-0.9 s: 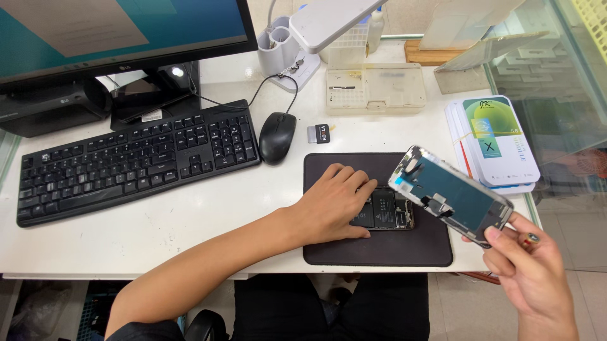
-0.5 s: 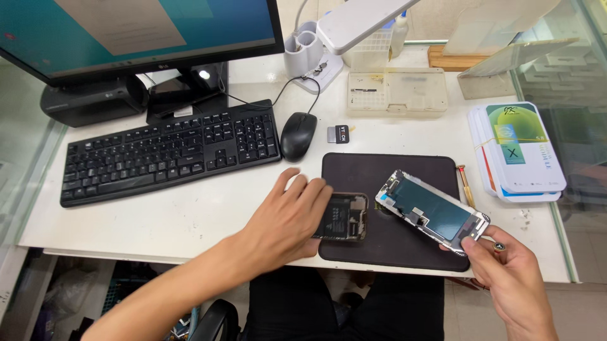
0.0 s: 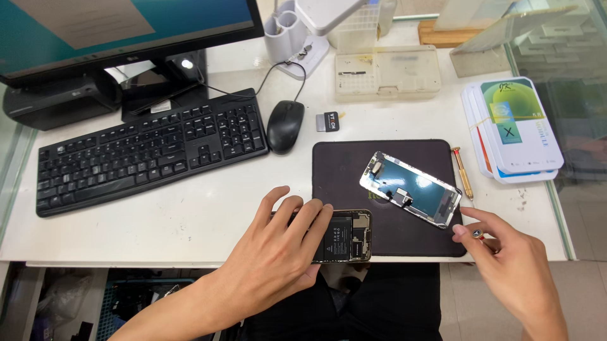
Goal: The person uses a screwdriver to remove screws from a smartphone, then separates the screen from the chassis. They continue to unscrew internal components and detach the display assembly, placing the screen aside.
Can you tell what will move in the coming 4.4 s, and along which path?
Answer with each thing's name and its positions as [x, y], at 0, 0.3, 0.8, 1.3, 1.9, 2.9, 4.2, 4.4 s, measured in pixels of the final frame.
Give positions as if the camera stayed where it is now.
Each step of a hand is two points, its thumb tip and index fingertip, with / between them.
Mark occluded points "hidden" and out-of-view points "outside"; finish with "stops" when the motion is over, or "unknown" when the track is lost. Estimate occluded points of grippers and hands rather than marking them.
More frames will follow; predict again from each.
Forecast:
open phone chassis with battery: [322, 235] [342, 227] [347, 228] stops
gold precision screwdriver with red band: [477, 236] [504, 249] [451, 227] [405, 204] [383, 197] [382, 211] [377, 211] [405, 216]
left hand: [313, 272]/[324, 207] [340, 258]/[336, 197] [351, 258]/[334, 202] [370, 260]/[332, 204] [371, 265]/[335, 207] [366, 267]/[336, 208] [362, 265]/[336, 206] [359, 265]/[333, 201]
right hand: [459, 232]/[465, 212] [505, 224]/[472, 218] [455, 221]/[435, 224] [387, 206]/[418, 176] [371, 203]/[395, 175] [367, 211]/[367, 192] [366, 210]/[384, 192] [388, 210]/[416, 198]

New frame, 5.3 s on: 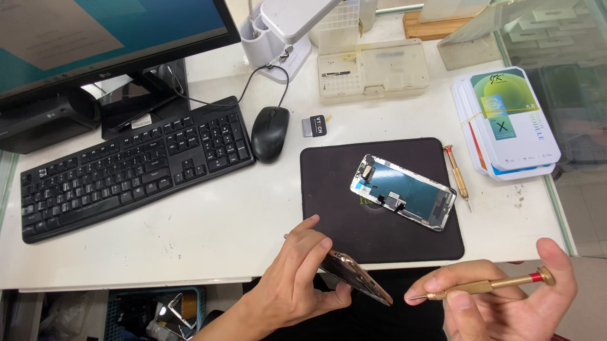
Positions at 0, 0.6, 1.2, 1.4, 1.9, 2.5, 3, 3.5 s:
detached phone screen assembly: [403, 192] [403, 192] [403, 187] [401, 188] [404, 186] [273, 196] [174, 143] [174, 138]
open phone chassis with battery: [342, 268] [340, 251] [335, 233] [341, 231] stops
gold precision screwdriver with red band: [484, 286] [504, 272] hidden hidden hidden [342, 191] [406, 149] [405, 153]
left hand: [351, 279]/[327, 237] [337, 278]/[341, 217] [320, 258]/[355, 202] [328, 253]/[368, 207] [335, 242]/[342, 189] [252, 233]/[245, 172] [178, 173]/[151, 137] [179, 165]/[146, 130]
right hand: [463, 287]/[536, 234] [479, 269]/[568, 228] [409, 227]/[432, 167] [409, 225]/[426, 168] [412, 226]/[430, 164] [341, 227]/[338, 168] [393, 158]/[390, 146] [362, 260]/[360, 188]

